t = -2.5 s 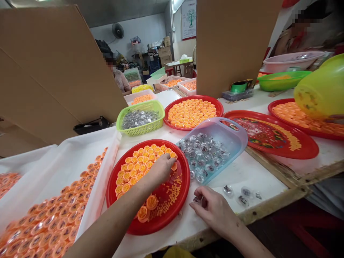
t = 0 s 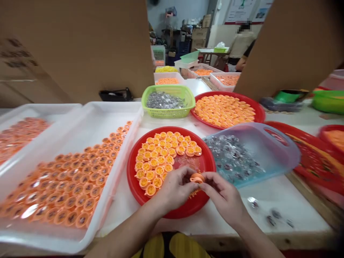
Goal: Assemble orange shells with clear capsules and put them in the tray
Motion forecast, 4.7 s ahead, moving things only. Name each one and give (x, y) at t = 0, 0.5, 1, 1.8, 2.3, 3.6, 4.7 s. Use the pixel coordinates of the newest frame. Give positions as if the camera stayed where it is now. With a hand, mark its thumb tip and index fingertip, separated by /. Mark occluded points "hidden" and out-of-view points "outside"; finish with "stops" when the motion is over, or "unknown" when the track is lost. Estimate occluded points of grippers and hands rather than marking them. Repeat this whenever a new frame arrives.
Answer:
orange shell: (197, 179) (103, 127) hidden hidden hidden hidden hidden
clear capsule: (197, 177) (103, 125) hidden hidden hidden hidden hidden
orange shell: hidden (170, 187) (170, 187) (171, 187) (189, 175) (194, 174) (199, 178)
clear capsule: hidden hidden hidden (199, 208) (205, 214) (221, 203) (200, 177)
left hand: (202, 186)/(200, 181) (110, 128)/(105, 126) (106, 141)/(101, 144) (169, 188)/(170, 186) (199, 179)/(195, 168) (197, 170)/(193, 168) (197, 176)/(197, 171)

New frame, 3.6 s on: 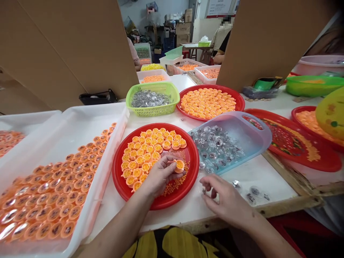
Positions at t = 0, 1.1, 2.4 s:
clear capsule: (206, 190) (183, 168) (184, 169)
left hand: (180, 162)/(178, 161) (178, 168)/(180, 163) (180, 170)/(180, 166)
right hand: (207, 193)/(200, 187) (185, 173)/(181, 166) (184, 174)/(184, 170)

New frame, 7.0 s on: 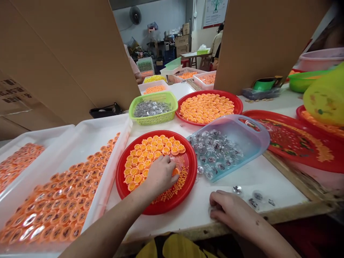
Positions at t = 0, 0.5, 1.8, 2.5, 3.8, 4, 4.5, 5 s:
orange shell: (175, 173) (185, 170) (179, 173) (180, 173) (183, 174) (183, 175) stops
clear capsule: (211, 210) (203, 200) (179, 175) (181, 172) (184, 173) (183, 174) (183, 175) (181, 175)
left hand: (176, 172)/(173, 171) (176, 175)/(176, 173) (180, 179)/(183, 171) (182, 178)/(189, 172) (180, 178)/(185, 169) (180, 177)/(185, 169) (180, 177)/(185, 171) (179, 177)/(186, 173)
right hand: (218, 211)/(217, 210) (207, 194)/(206, 198) (183, 178)/(179, 175) (184, 176)/(177, 171) (188, 175)/(185, 171) (187, 173)/(182, 168) (185, 178)/(180, 172) (185, 177)/(178, 172)

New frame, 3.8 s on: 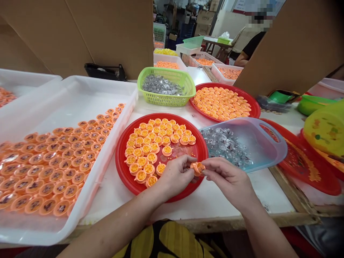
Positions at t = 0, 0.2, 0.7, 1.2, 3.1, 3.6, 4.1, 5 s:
orange shell: (198, 168) (197, 169) (197, 170) (196, 170) (124, 105) hidden hidden hidden
clear capsule: (199, 167) (198, 168) (198, 169) (197, 169) (123, 102) hidden hidden hidden
orange shell: (161, 169) (161, 169) (161, 169) (161, 169) (161, 169) (161, 169) (161, 169) (178, 158)
clear capsule: hidden hidden hidden hidden hidden hidden (207, 173) (212, 188)
left hand: (193, 171)/(199, 163) (193, 171)/(199, 163) (193, 170)/(198, 164) (194, 171)/(200, 168) (130, 96)/(129, 97) (127, 90)/(122, 89) (170, 153)/(171, 147) (180, 163)/(182, 157)

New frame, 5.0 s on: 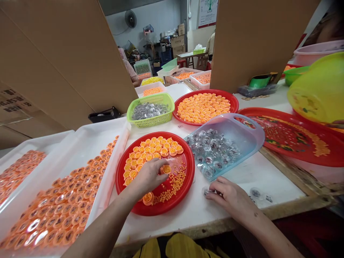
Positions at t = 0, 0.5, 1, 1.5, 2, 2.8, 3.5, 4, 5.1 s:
orange shell: (166, 170) (161, 170) (168, 174) (173, 175) (170, 179) (174, 178) stops
clear capsule: (206, 191) (207, 193) (203, 188) (175, 174) (172, 179) (175, 177) stops
left hand: (167, 174)/(169, 168) (164, 173)/(165, 168) (173, 178)/(171, 173) (177, 182)/(179, 172) (174, 185)/(178, 178) (176, 184)/(181, 176) stops
right hand: (209, 192)/(213, 197) (210, 187)/(213, 193) (202, 184)/(199, 182) (174, 171)/(174, 169) (175, 181)/(172, 178) (178, 179)/(173, 174) (177, 182)/(171, 177) (178, 184)/(176, 178) (178, 181)/(173, 174)

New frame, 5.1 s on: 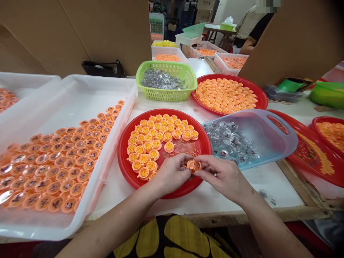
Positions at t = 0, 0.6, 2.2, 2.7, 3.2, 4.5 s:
orange shell: (193, 166) (194, 167) (99, 95) (99, 114) hidden hidden
clear capsule: (196, 165) (195, 167) (98, 93) (99, 112) hidden hidden
orange shell: (169, 147) (169, 147) (169, 147) (169, 147) (169, 147) (181, 150)
left hand: (193, 171)/(198, 163) (194, 172)/(199, 165) (101, 93)/(100, 92) (106, 108)/(105, 109) (112, 96)/(111, 93) (184, 154)/(185, 147)

